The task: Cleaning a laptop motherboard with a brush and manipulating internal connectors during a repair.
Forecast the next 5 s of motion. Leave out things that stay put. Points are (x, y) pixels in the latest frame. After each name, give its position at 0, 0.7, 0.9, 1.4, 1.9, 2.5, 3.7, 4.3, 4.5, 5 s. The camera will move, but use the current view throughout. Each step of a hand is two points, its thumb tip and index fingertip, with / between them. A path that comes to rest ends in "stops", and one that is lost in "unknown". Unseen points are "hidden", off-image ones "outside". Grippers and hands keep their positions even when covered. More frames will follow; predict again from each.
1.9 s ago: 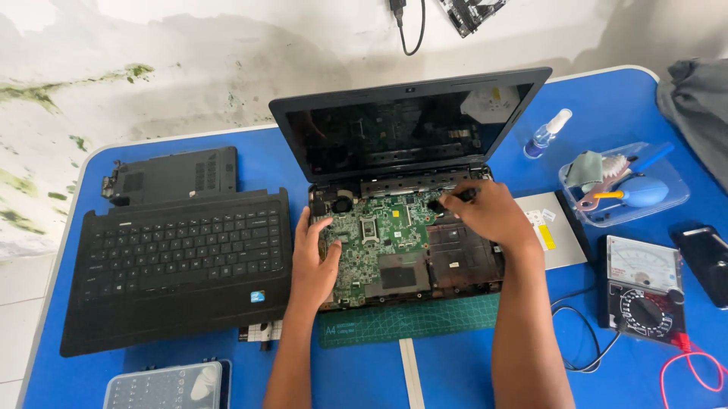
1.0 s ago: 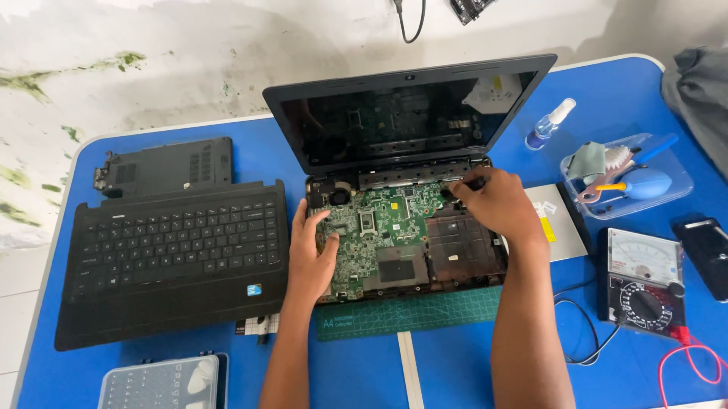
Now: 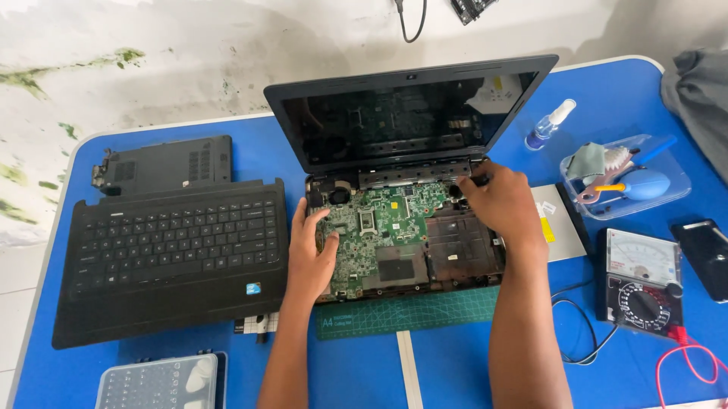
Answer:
small black cleaning brush: (471, 184) (456, 201) (474, 184) (487, 190) (509, 177) (504, 176) (507, 176) (508, 172) (510, 178) (517, 177)
right hand: (460, 184)/(469, 184) (447, 202)/(453, 202) (467, 177)/(475, 178) (475, 190)/(484, 191) (496, 173)/(501, 174) (490, 176)/(495, 176) (495, 174)/(498, 176) (493, 168)/(497, 165) (502, 176)/(503, 178) (507, 176)/(506, 176)

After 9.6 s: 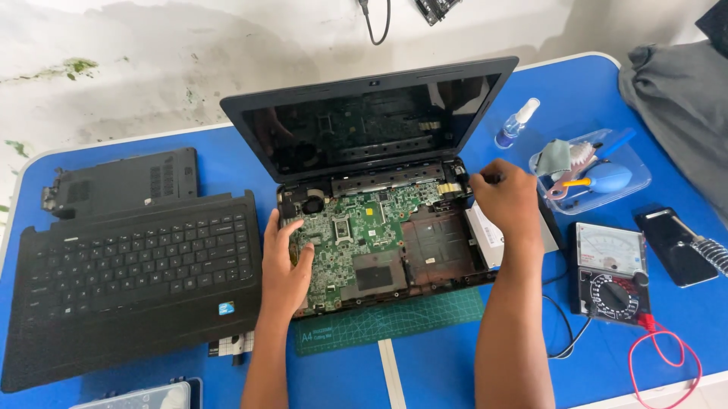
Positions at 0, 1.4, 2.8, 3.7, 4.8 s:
right hand: (475, 180)/(478, 179) (473, 177)/(479, 178) (473, 169)/(476, 167) (467, 172)/(474, 170) (463, 169)/(468, 168)

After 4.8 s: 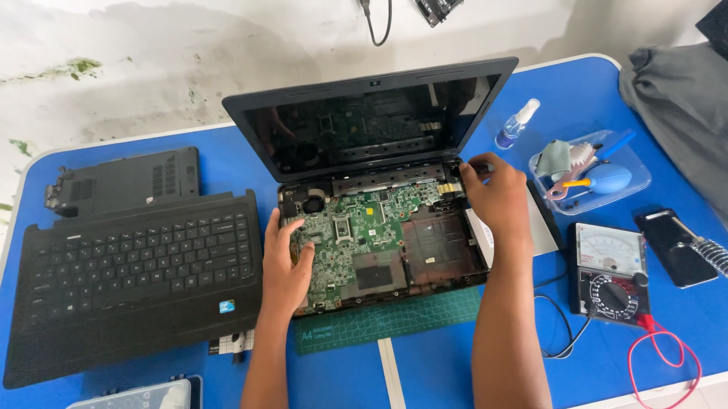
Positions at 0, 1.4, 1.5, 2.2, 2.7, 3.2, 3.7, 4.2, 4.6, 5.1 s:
small black cleaning brush: (478, 172) (451, 175) (453, 174) (451, 176) (452, 175) (451, 174) (444, 176) (440, 178) (438, 177) (423, 187)
right hand: (463, 169)/(468, 168) (438, 173)/(444, 178) (440, 171)/(446, 176) (438, 173)/(444, 180) (438, 170)/(446, 181) (440, 170)/(445, 181) (430, 177)/(437, 176) (429, 177)/(434, 176) (427, 176)/(429, 180) (415, 186)/(421, 191)

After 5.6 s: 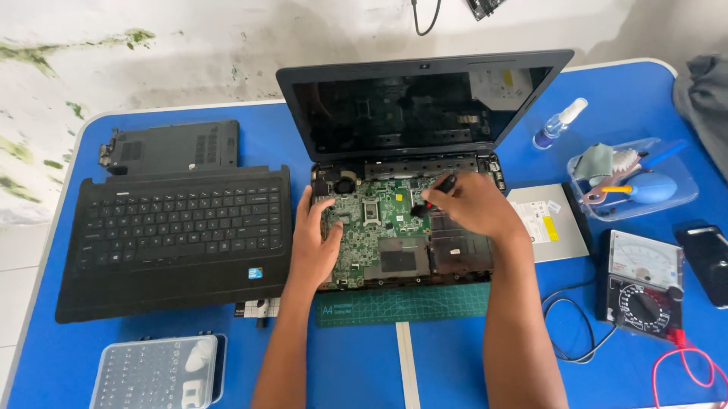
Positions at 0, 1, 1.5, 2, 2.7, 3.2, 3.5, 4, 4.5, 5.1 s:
small black cleaning brush: (438, 193) (437, 207) (433, 185) (421, 198) (417, 203) (415, 189) (409, 197) (404, 194) (404, 193) (405, 211)
left hand: (339, 223)/(336, 198) (339, 222)/(337, 198) (339, 222)/(336, 197) (338, 222)/(337, 199) (337, 224)/(336, 199) (336, 225)/(336, 198) (337, 222)/(336, 198) (337, 225)/(342, 202) (339, 226)/(349, 213) (340, 228)/(349, 216)
right hand: (431, 196)/(434, 201) (427, 209)/(431, 218) (422, 190)/(421, 190) (406, 201)/(411, 204) (402, 206)/(408, 205) (407, 199)/(403, 192) (399, 204)/(395, 201) (396, 203)/(392, 197) (397, 196)/(396, 186) (398, 217)/(393, 217)

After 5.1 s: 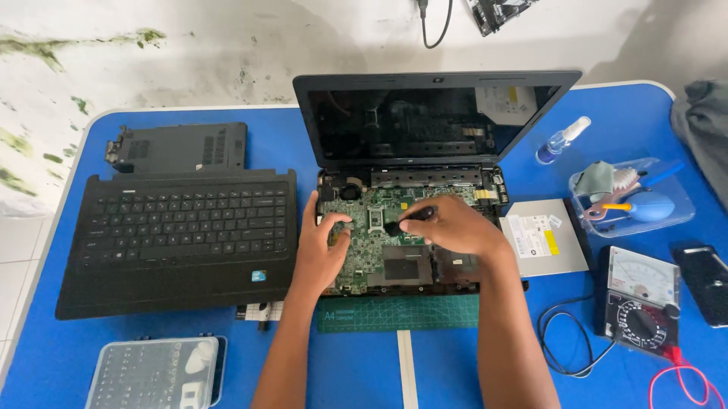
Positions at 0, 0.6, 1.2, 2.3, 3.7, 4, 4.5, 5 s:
small black cleaning brush: (412, 219) (416, 204) (420, 201) (424, 201) (426, 196) (428, 210) (430, 199) (425, 208)
right hand: (405, 225)/(399, 225) (412, 212)/(407, 202) (421, 207)/(411, 200) (420, 211)/(414, 203) (418, 210)/(413, 203) (419, 213)/(415, 213) (418, 201)/(418, 201) (417, 210)/(414, 212)

